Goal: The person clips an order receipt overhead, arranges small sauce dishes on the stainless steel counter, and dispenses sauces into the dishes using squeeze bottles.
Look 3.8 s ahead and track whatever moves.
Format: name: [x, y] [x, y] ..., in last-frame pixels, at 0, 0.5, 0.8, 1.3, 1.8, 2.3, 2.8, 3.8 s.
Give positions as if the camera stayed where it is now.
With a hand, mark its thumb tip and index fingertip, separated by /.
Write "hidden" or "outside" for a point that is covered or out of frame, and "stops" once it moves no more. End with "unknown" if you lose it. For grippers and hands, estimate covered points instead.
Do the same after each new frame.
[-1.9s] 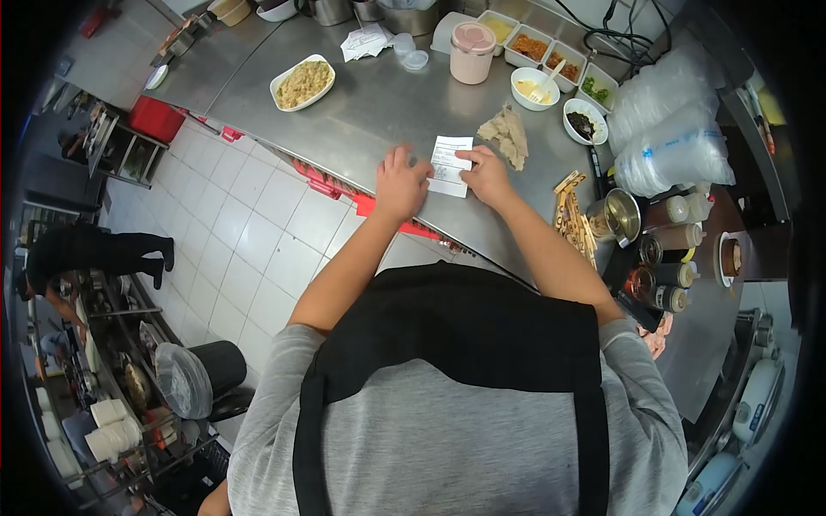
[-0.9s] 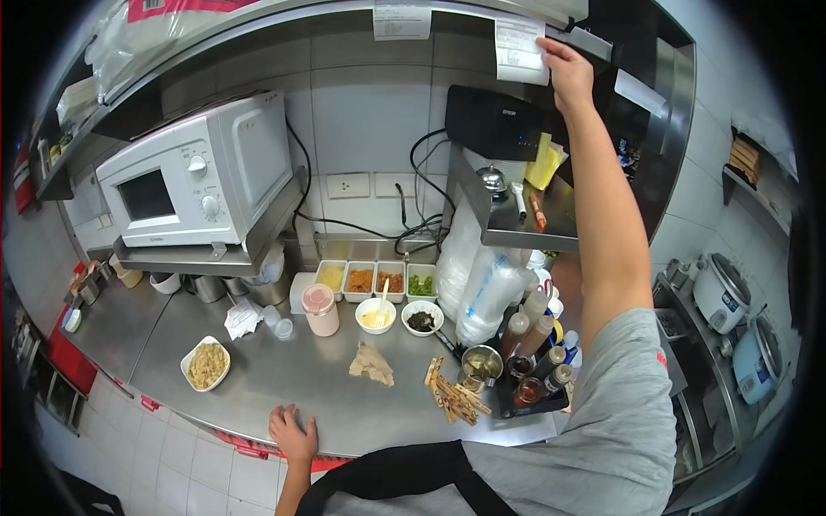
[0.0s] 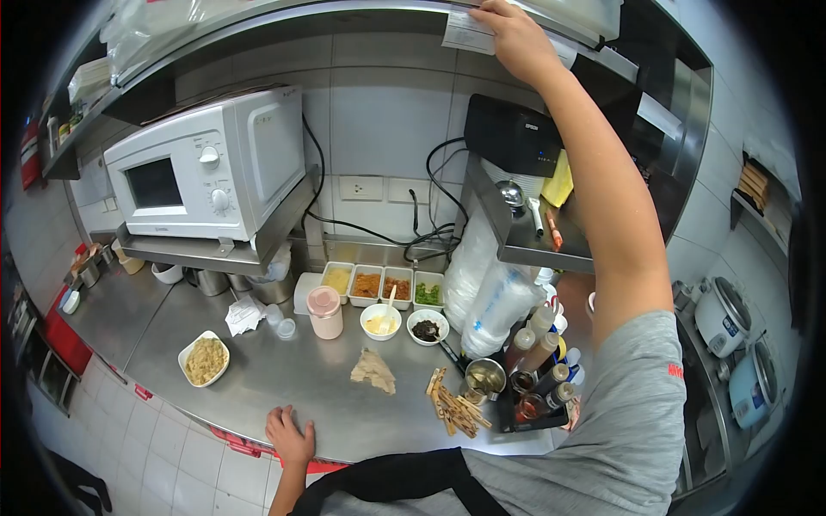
white order receipt: [469, 32] [496, 37] [495, 39] hidden hidden hidden hidden hidden
white dish of noodles: [204, 359] [204, 359] [204, 359] [205, 356] [214, 305] stops
small white sauce dish: hidden hidden hidden hidden hidden hidden [553, 308] [573, 313]
left hand: [310, 426]/[288, 408] [309, 426]/[288, 408] [290, 419]/[265, 405] [196, 371]/[205, 366] [218, 322]/[234, 325] [364, 433]/[351, 420] [434, 428]/[418, 417] [436, 428]/[421, 415]
right hand: [497, 27]/[477, 12] [530, 39]/[510, 19] [535, 51]/[515, 25] [617, 280]/[618, 243] [628, 320]/[629, 310] [568, 328]/[568, 320] [565, 315]/[566, 314] [559, 325]/[560, 323]

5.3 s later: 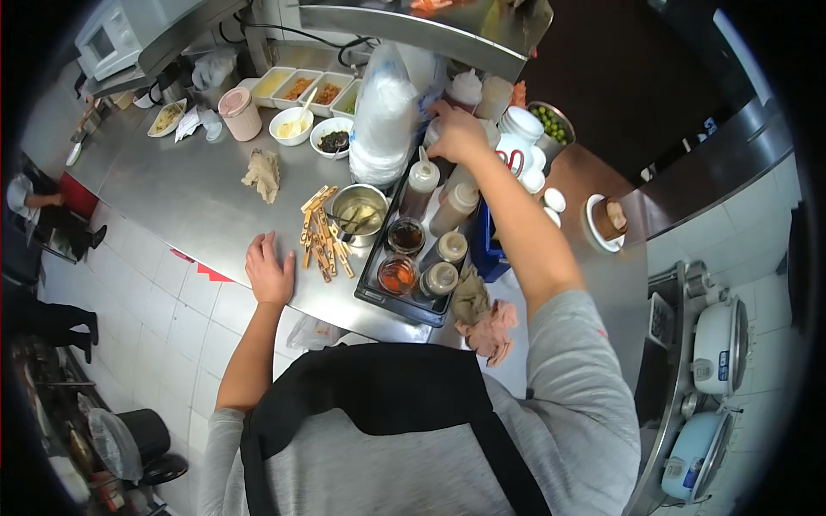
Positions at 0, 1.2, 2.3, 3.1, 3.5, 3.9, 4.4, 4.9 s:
large dark sauce squeeze bottle: [439, 134] [597, 221] [579, 223] [442, 114] [444, 146] stops
slim dark sauce squeeze bottle: [436, 281] [436, 281] [436, 281] [436, 281] [436, 281] [436, 281] [440, 277] [462, 272]
right hand: [431, 153]/[434, 112] [574, 216]/[583, 200] [567, 213]/[584, 199] [426, 137]/[451, 85] [455, 138]/[464, 105] [549, 268]/[583, 206] [418, 297]/[451, 264] [464, 293]/[510, 245]

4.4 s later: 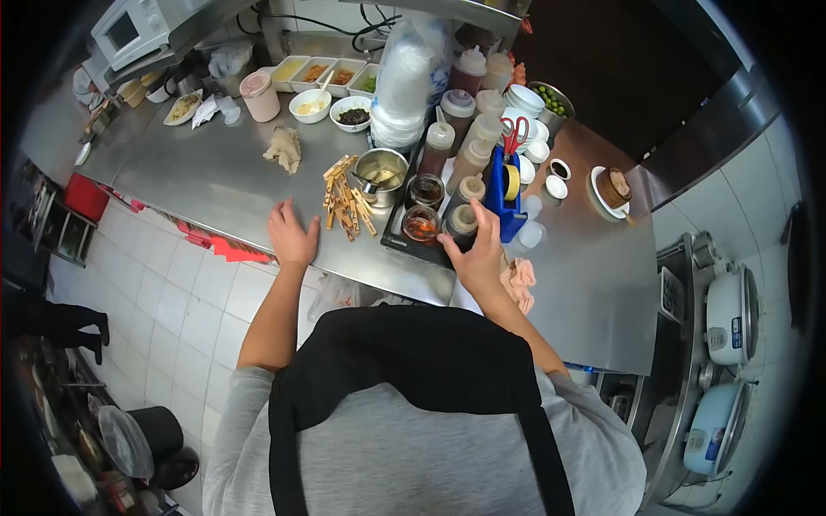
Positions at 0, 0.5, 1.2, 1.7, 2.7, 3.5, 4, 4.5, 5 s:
slim dark sauce squeeze bottle: [461, 223] [482, 212] [507, 170] [473, 188] [462, 195] stops
slim chili oil squeeze bottle: [469, 192] [469, 192] [467, 205] [453, 193] [616, 220] [605, 219] [587, 218] [581, 207] [585, 193]
left hand: [314, 219]/[288, 198] [314, 218]/[289, 196] [474, 222]/[464, 187] [469, 200]/[454, 161] [294, 214]/[273, 196] stops
right hand: [442, 238]/[472, 200] [487, 220]/[524, 171] [499, 180]/[534, 144] [473, 200]/[495, 155] [626, 234]/[618, 224] [620, 211]/[643, 223] [579, 212]/[615, 203] [576, 222]/[590, 201] [593, 193]/[592, 189]

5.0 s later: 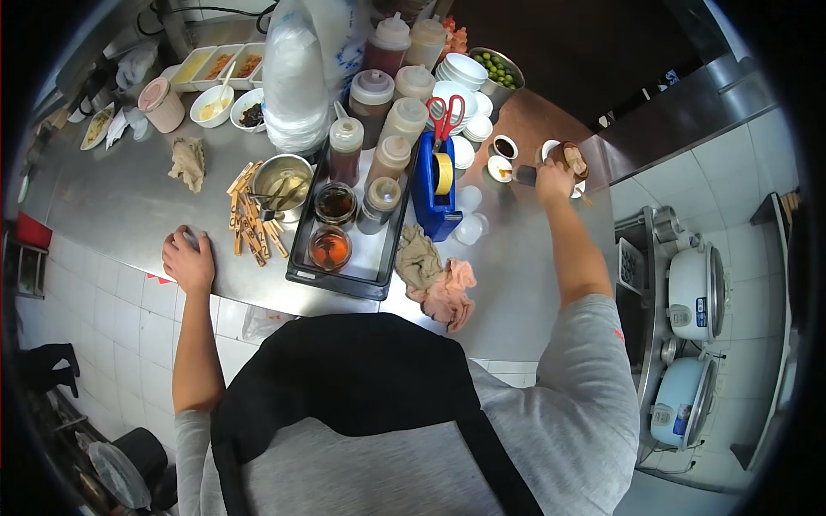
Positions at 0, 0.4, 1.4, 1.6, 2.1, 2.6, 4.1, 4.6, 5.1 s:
slim chili oil squeeze bottle: [534, 175] [536, 175] [538, 173] [538, 174] [534, 180] [524, 204] [382, 247] [379, 237] [379, 237]
right hand: [544, 177]/[543, 172] [544, 170]/[544, 169] [548, 168]/[547, 167] [549, 170]/[548, 169] [549, 183]/[545, 173] [514, 205]/[523, 193] [371, 279]/[431, 248] [466, 322]/[509, 311] [509, 319]/[534, 302]

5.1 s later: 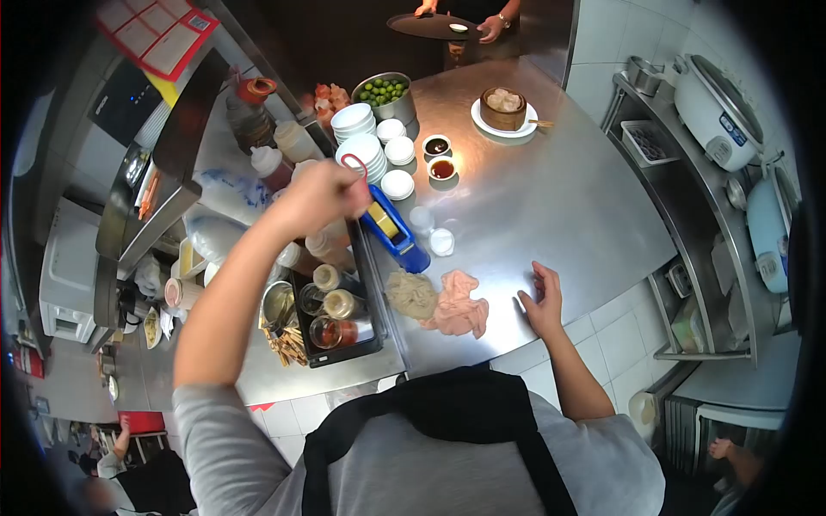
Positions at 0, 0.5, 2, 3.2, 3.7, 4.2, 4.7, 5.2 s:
beige cleaning cloth: [225, 322] [225, 322] [225, 322] [244, 332] [200, 369] [211, 352] stops
wooden clothespin: [542, 123] [542, 123] [542, 123] [542, 123] [518, 149] [530, 162] [329, 317] [265, 365]
left hand: [356, 204]/[352, 204] [436, 154]/[434, 155] [306, 457]/[294, 455] [242, 350]/[239, 328] [210, 378]/[192, 355] [246, 311]/[240, 305] [242, 343]/[231, 333] [236, 279]/[241, 270]
right hand: [522, 295]/[534, 265] [536, 298]/[543, 274] [442, 171]/[444, 175] [485, 253]/[499, 237] [511, 164]/[517, 143] [521, 169]/[520, 157] [290, 361]/[278, 347] [260, 380]/[251, 368]

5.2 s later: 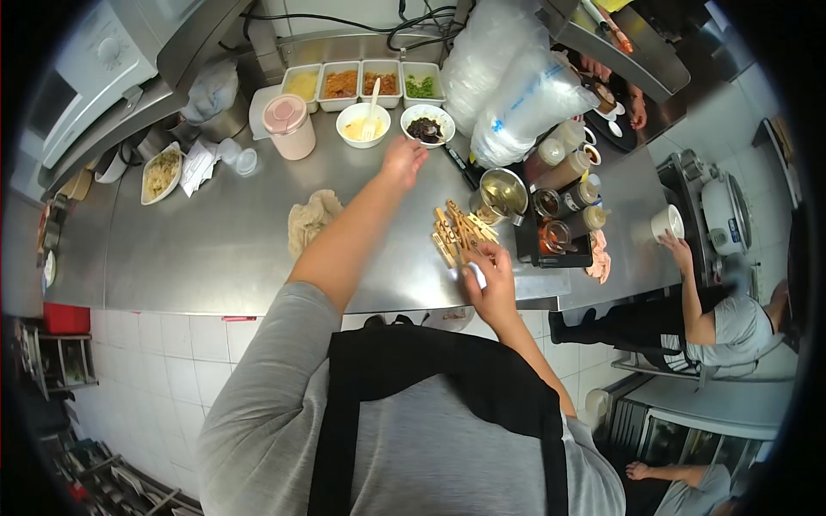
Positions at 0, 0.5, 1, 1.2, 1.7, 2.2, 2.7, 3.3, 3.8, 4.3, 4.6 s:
black marker pen: [457, 160] [435, 158] [516, 244] [664, 192] [581, 122] hidden hidden [580, 123] hidden hidden hidden
pile of wooden clothespins: [461, 233] [461, 233] [461, 233] [461, 233] [461, 233] [461, 233] [461, 233] [461, 233] [461, 233] [438, 223] [371, 178]
white bowl of yellow garnish with spoon: [363, 125] [363, 125] [363, 125] [363, 125] [363, 125] [363, 125] [360, 126] [388, 123] stops
left hand: [416, 141]/[412, 134] [430, 186]/[432, 174] [479, 265]/[497, 235] [490, 224]/[505, 178] [415, 163]/[416, 138] [415, 96]/[415, 96] [343, 124]/[321, 116] [369, 124]/[360, 127] [414, 205]/[406, 175] [462, 263]/[478, 240] [382, 213]/[400, 194]
right hand: [468, 273]/[467, 254] [466, 292]/[463, 279] [521, 252]/[532, 212] [666, 190]/[682, 182] [588, 126]/[590, 117] [573, 129]/[576, 116] [588, 135]/[592, 125] [579, 126]/[588, 106] [629, 162]/[631, 136] [639, 227]/[643, 214] [519, 242]/[515, 231]

